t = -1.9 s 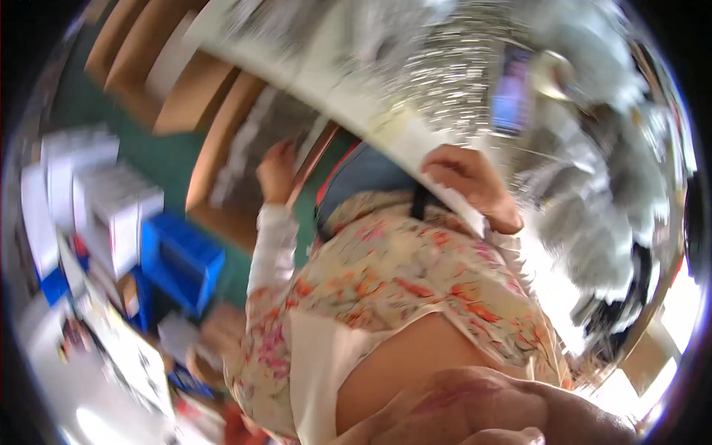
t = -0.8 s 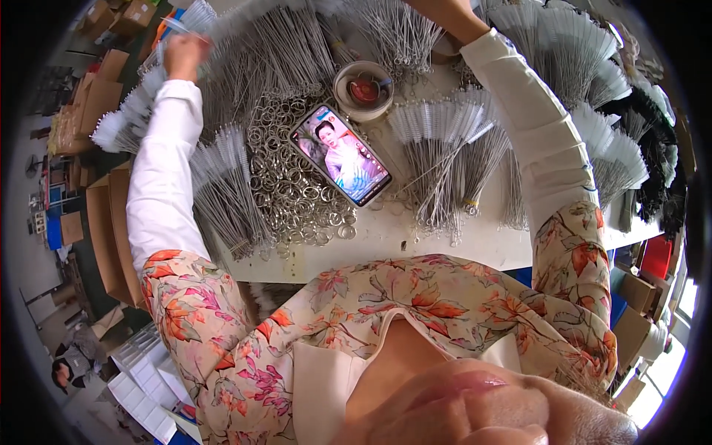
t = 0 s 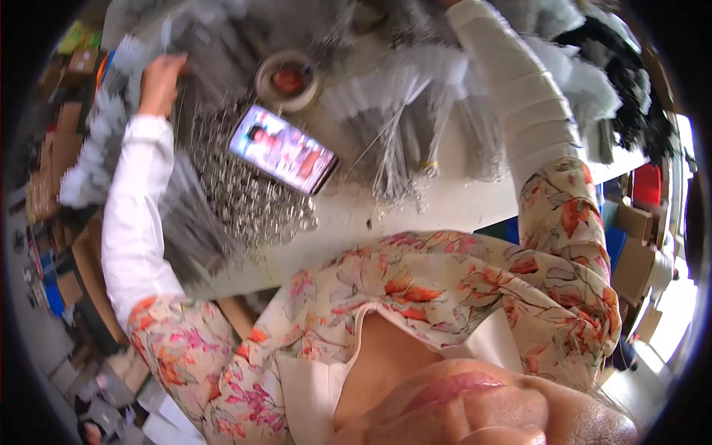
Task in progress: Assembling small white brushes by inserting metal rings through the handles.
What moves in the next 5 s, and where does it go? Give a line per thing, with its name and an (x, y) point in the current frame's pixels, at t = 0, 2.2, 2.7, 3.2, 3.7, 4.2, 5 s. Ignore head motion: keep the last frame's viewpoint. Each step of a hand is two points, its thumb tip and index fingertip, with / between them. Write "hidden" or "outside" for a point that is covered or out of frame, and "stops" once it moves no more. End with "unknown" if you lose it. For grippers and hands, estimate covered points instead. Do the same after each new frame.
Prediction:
first bunch of white wire brushes: hidden (237, 151) (411, 216) (406, 227) (511, 194) (402, 201) (425, 192)
metal split ring: hidden hidden hidden hidden hidden (349, 221) (322, 240)
left hand: (184, 53)/(184, 61) (302, 209)/(291, 183) (402, 210)/(406, 203) (391, 274)/(389, 237) (353, 211)/(348, 201) (336, 227)/(344, 230) (322, 255)/(319, 232)
right hand: outside (373, 156)/(328, 150) (419, 130)/(400, 135) (395, 254)/(391, 251) (440, 214)/(441, 212) (384, 221)/(379, 212) (352, 262)/(335, 262)

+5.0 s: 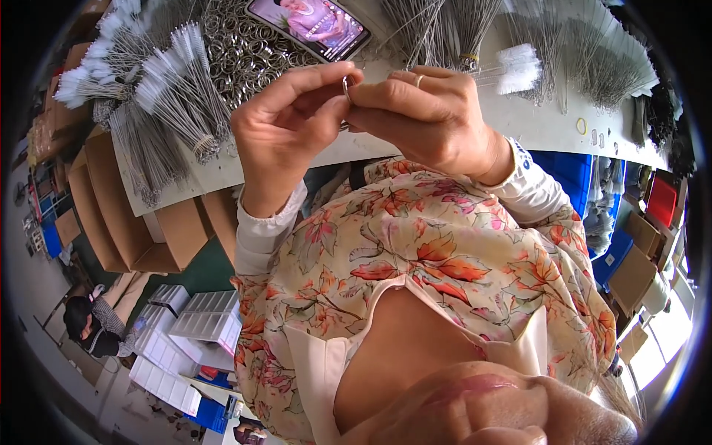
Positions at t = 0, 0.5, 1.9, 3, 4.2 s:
first bunch of white wire brushes: (473, 76) (367, 78) (427, 126) stops
metal split ring: (346, 89) (349, 74) (351, 134) stops
left hand: (344, 101)/(347, 67) (343, 88)/(335, 57) (207, 81)/(205, 87) (143, 145)/(145, 152) (122, 145)/(123, 133)
right hand: (382, 124)/(362, 112) (365, 64)/(355, 75) (378, 15)/(386, 11) (564, 13)/(556, 14) (513, 23)/(519, 24)

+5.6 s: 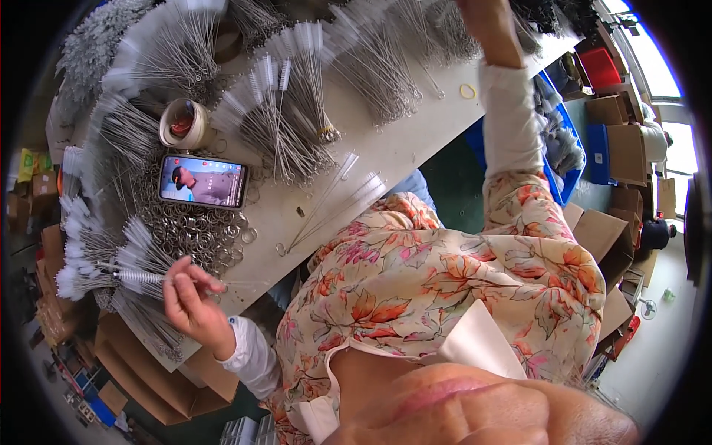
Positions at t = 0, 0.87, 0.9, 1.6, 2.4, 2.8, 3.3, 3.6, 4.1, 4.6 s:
first bunch of white wire brushes: (332, 206) (332, 206) (332, 206) (332, 206) hidden hidden (331, 193) (345, 180) (324, 202) (240, 237)
metal split ring: (280, 249) (280, 249) (280, 249) hidden hidden hidden (284, 247) (278, 243) (258, 245) (204, 264)
second bunch of white wire brushes: (178, 280) (179, 255) (179, 258) (215, 212) (324, 194) (349, 219) (374, 186) (341, 187) (310, 215) (225, 258)
left hand: (178, 276)/(186, 256) (185, 252)/(192, 237) (187, 252)/(193, 237) (220, 177)/(209, 175) (328, 227)/(286, 163) (339, 226)/(318, 215) (292, 240)/(281, 241) (276, 243)/(275, 246) (253, 248)/(249, 233) (209, 268)/(182, 256)
right hand: outside outside outside (231, 172)/(197, 146) (312, 187)/(310, 187) (333, 212)/(342, 222) (367, 171)/(364, 170) (305, 240)/(307, 235) (290, 242)/(287, 238) (203, 263)/(212, 260)

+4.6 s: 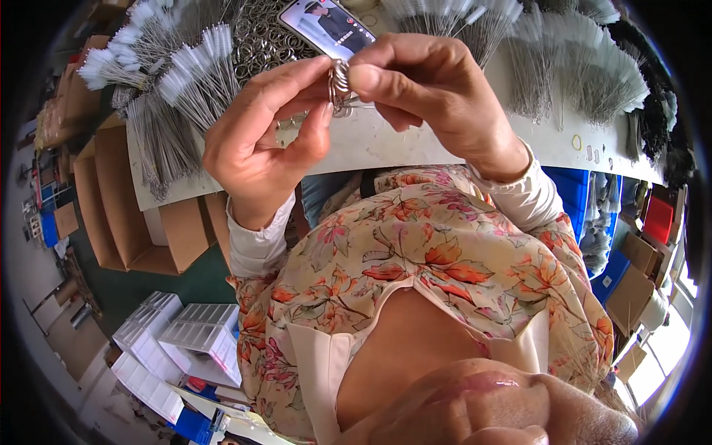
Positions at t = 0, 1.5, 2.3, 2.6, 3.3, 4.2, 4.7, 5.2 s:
first bunch of white wire brushes: (373, 98) (360, 152) (311, 145) (272, 190) (276, 265) hidden hidden hidden
metal split ring: (336, 86) (351, 127) (291, 176) (287, 148) hidden hidden hidden hidden
second bunch of white wire brushes: (373, 98) (368, 149) (316, 145) (251, 214) (275, 267) hidden hidden hidden
third bunch of white wire brushes: hidden hidden hidden hidden hidden hidden (211, 1) outside
left hand: (325, 100)/(318, 57) (311, 129)/(320, 121) (192, 200)/(244, 142) (313, 129)/(296, 113) (300, 244)/(299, 239) outside outside outside
right hand: (357, 78)/(349, 89) (370, 144)/(358, 138) (342, 137)/(338, 102) (329, 130)/(328, 115) (359, 170)/(356, 172) (509, 25)/(494, 19) outside outside

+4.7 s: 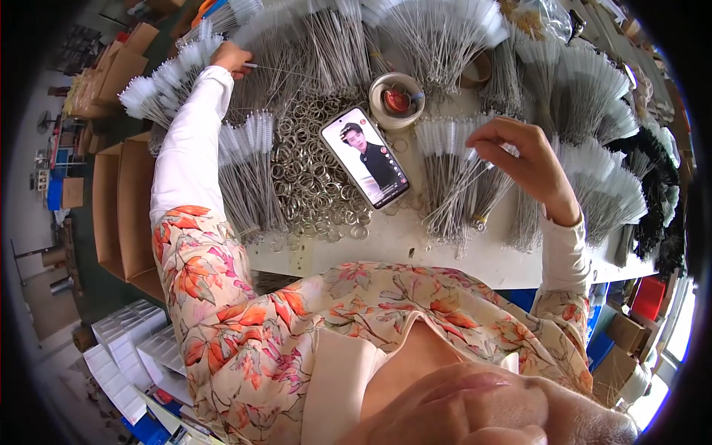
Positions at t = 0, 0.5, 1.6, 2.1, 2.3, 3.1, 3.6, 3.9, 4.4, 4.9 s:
third bunch of white wire brushes: (261, 68) outside (231, 69) (186, 175) (168, 208) (176, 249) (183, 247) (207, 208) (198, 246) (285, 193)
left hand: (251, 55)/(247, 58) (268, 2)/(260, 7) (236, 75)/(249, 66) (191, 194)/(215, 186) (182, 224)/(200, 213) (183, 256)/(198, 243) (189, 257)/(206, 245) (206, 238)/(223, 229) (205, 260)/(222, 251) (330, 210)/(333, 184)
right hand: (482, 147)/(476, 143) (473, 64)/(474, 66) outside (448, 10)/(456, 15) (483, 10)/(493, 16) (619, 52)/(616, 52) (626, 75)/(628, 80) (557, 42)/(550, 34) (538, 56)/(540, 57) (492, 117)/(460, 115)

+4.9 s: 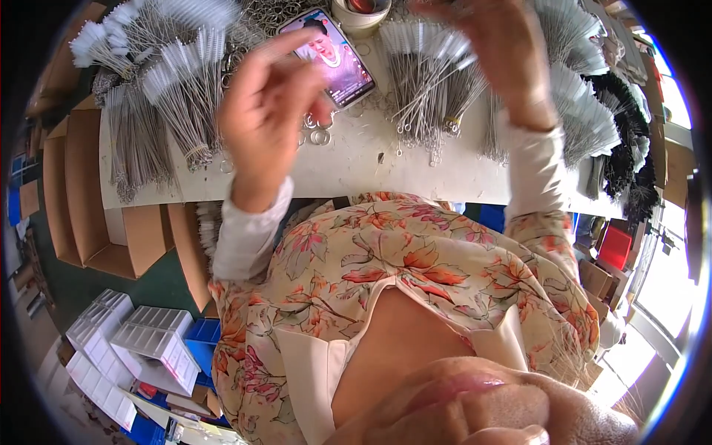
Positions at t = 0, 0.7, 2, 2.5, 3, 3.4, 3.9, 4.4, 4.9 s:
third bunch of white wire brushes: (261, 50) (494, 143) (445, 164) (420, 166) (440, 159) (442, 156) (379, 137) (368, 146) (367, 144)
metal split ring: hidden hidden hidden (372, 146) (365, 152) (358, 152) (367, 131) (351, 133) (347, 134)
left hand: (316, 68)/(321, 41) (433, 170)/(444, 155) (364, 132)/(357, 130) (363, 139)/(368, 132) (356, 152)/(365, 137) (352, 158)/(358, 132) (356, 141)/(361, 117) (344, 138)/(353, 114) (339, 138)/(350, 114)
right hand: outside (497, 135)/(486, 131) (416, 157)/(413, 150) (385, 168)/(382, 161) (383, 181)/(376, 170) (378, 183)/(369, 171) (379, 134)/(370, 132) (368, 145)/(363, 143) (369, 136)/(360, 127)

